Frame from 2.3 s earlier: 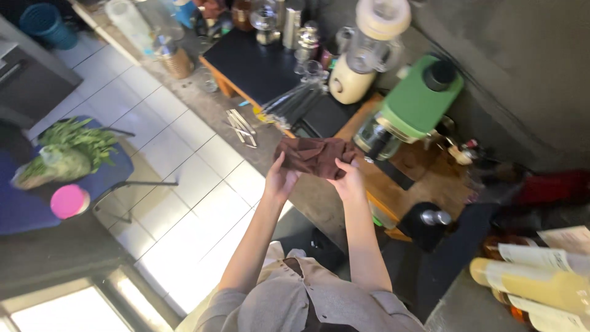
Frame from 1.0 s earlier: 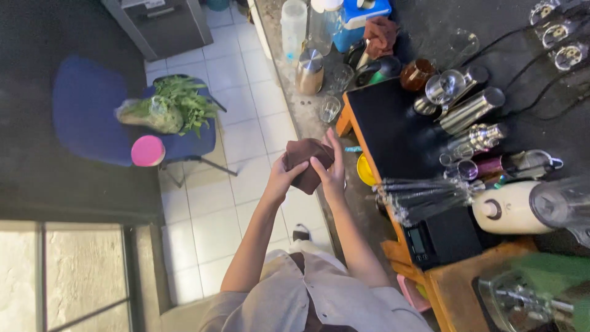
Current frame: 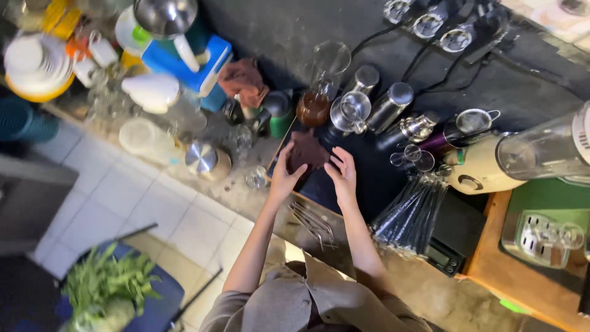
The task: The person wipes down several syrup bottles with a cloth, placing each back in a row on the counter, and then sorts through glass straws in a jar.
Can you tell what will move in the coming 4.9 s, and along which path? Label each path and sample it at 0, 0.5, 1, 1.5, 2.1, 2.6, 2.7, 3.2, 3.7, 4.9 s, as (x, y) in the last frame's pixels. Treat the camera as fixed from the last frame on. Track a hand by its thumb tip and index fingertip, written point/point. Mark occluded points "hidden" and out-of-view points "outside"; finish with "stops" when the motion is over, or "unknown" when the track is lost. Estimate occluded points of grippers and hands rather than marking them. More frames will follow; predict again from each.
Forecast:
clear glass beaker: (328, 65) (328, 65) (342, 65) (341, 66) (329, 70) (347, 119) (357, 129) (385, 170) (409, 178) (423, 181)
left hand: (305, 163)/(292, 141) (305, 116)/(306, 104) (316, 86)/(318, 66) (322, 85)/(319, 59) (302, 84)/(292, 53) (305, 120)/(311, 105) (316, 136)/(322, 119) (360, 181)/(361, 169) (387, 204)/(383, 181) (416, 235)/(416, 215)
right hand: (327, 163)/(337, 147) (325, 92)/(327, 83) (330, 65)/(331, 57) (333, 65)/(332, 60) (317, 70)/(315, 64) (333, 132)/(333, 127) (346, 144)/(348, 140) (387, 190)/(388, 186) (415, 202)/(422, 193) (435, 233)/(441, 231)

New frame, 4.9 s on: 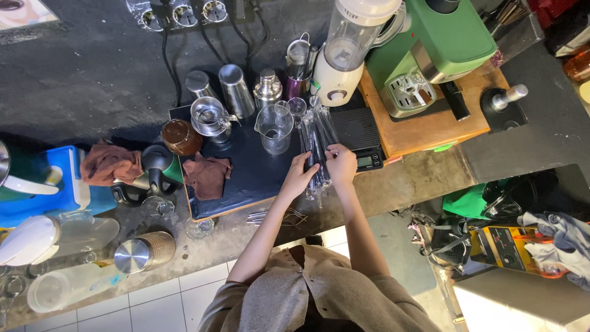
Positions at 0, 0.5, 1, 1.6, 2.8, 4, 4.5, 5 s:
clear glass beaker: (275, 128) (275, 128) (275, 128) (261, 136) (231, 143) (235, 149) stops
wrapped black straw: (320, 148) (313, 126) (269, 112) (255, 116) (222, 140) stops
wrapped black straw: hidden hidden hidden hidden hidden (307, 155) (316, 147) (327, 133)
left hand: (317, 166)/(308, 153) (306, 133)/(297, 105) (252, 107)/(250, 89) (245, 116)/(246, 103) (209, 139)/(193, 124) (307, 177)/(303, 168) (300, 170)/(297, 159) (297, 161)/(297, 154)
right hand: (328, 152)/(331, 147) (317, 138)/(316, 131) (278, 123)/(276, 115) (258, 130)/(256, 120) (231, 169)/(233, 124) (307, 162)/(314, 162) (315, 149)/(315, 151) (325, 135)/(325, 136)

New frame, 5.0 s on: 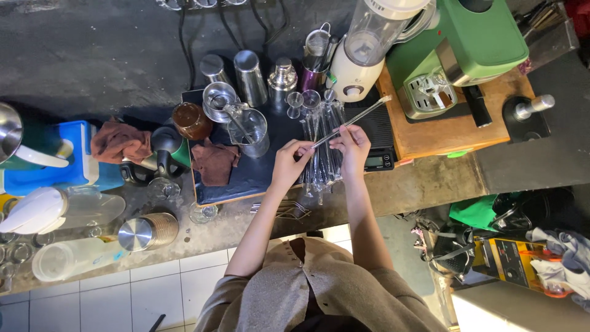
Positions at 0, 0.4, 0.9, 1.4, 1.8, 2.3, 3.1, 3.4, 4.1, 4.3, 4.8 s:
wrapped black straw: (345, 126) (333, 124) (286, 124) (233, 127) (234, 127) (236, 129) hidden hidden hidden hidden hidden
wrapped black straw: hidden hidden hidden hidden hidden hidden (308, 153) (314, 137) (305, 129) (299, 132) (273, 136)
left hand: (312, 152)/(313, 144) (291, 147)/(290, 141) (249, 149)/(245, 142) (235, 157)/(227, 145) (240, 157)/(235, 146) (284, 160)/(285, 155) (304, 172)/(302, 165) (306, 169)/(302, 163) (287, 163)/(287, 161) (277, 166)/(277, 162) (252, 166)/(243, 155)
right hand: (343, 128)/(343, 129) (351, 115)/(352, 109) (316, 111)/(325, 104) (222, 117)/(223, 112) (227, 120)/(227, 111) (294, 129)/(296, 124) (309, 153)/(315, 154) (309, 146)/(313, 148) (302, 130)/(304, 127) (308, 122)/(309, 117) (281, 123)/(285, 119)

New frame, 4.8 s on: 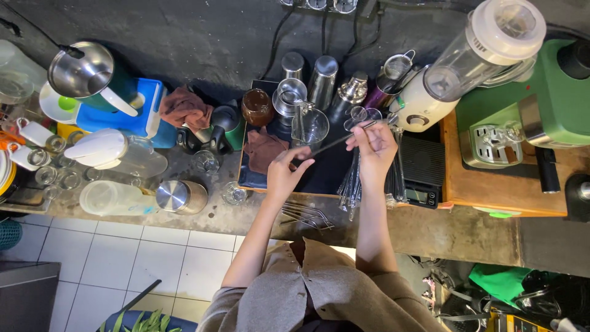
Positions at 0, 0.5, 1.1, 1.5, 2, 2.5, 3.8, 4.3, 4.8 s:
wrapped black straw: (343, 139) (324, 119) (300, 119) (304, 121) hidden hidden hidden hidden hidden
wrapped black straw: hidden hidden hidden hidden hidden (355, 163) (347, 123) (298, 115) (301, 120)
left hand: (312, 161)/(306, 149) (304, 160)/(293, 135) (306, 163)/(296, 136) (314, 160)/(310, 147) (340, 176)/(340, 172) (344, 181)/(345, 177) (311, 151)/(308, 138) (307, 153)/(305, 142) (346, 169)/(348, 160)
right hand: (357, 129)/(362, 127) (327, 112)/(333, 108) (290, 119)/(295, 113) (325, 124)/(329, 118) (350, 170)/(360, 173) (355, 162)/(357, 164) (378, 115)/(386, 112) (297, 108)/(302, 100) (351, 134)/(356, 127)

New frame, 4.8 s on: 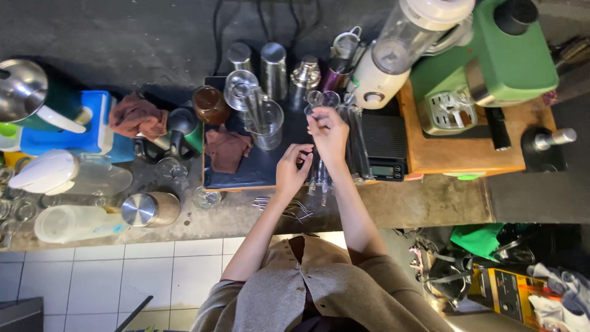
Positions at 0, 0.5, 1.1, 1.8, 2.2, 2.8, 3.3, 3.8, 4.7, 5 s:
wrapped black straw: hidden (364, 139) (365, 142) (376, 127) (337, 116) (287, 119) (247, 104) (248, 109) (264, 111) hidden
left hand: (311, 155)/(311, 146) (357, 177)/(359, 166) (369, 189)/(368, 172) (363, 178)/(359, 167) (324, 167)/(321, 163) (274, 157)/(271, 151) (251, 135)/(241, 116) (256, 139)/(250, 126) (359, 170)/(360, 165) (361, 172)/(362, 167)
right hand: (310, 119)/(314, 111) (367, 153)/(373, 150) (369, 159)/(371, 154) (368, 144)/(371, 142) (328, 143)/(332, 139) (285, 115)/(289, 108) (242, 91)/(245, 84) (252, 108)/(252, 100) (363, 158)/(369, 154) (363, 161)/(366, 156)

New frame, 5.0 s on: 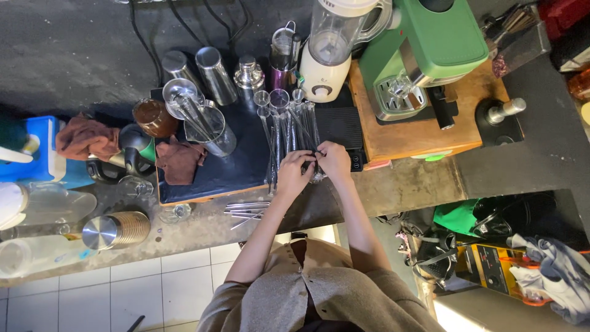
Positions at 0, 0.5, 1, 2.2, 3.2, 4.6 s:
wrapped black straw: (315, 135) (299, 118) (276, 141) (189, 128) (186, 134) hidden
wrapped black straw: hidden hidden hidden hidden (264, 156) (214, 143)
left hand: (312, 165)/(312, 160) (299, 158)/(296, 148) (259, 163)/(256, 160) (198, 165)/(185, 150) (266, 175)/(258, 158) (209, 158)/(206, 151)
right hand: (316, 154)/(319, 148) (298, 144)/(302, 138) (278, 128)/(278, 123) (182, 131)/(179, 126) (263, 155)/(270, 154) (222, 130)/(222, 121)

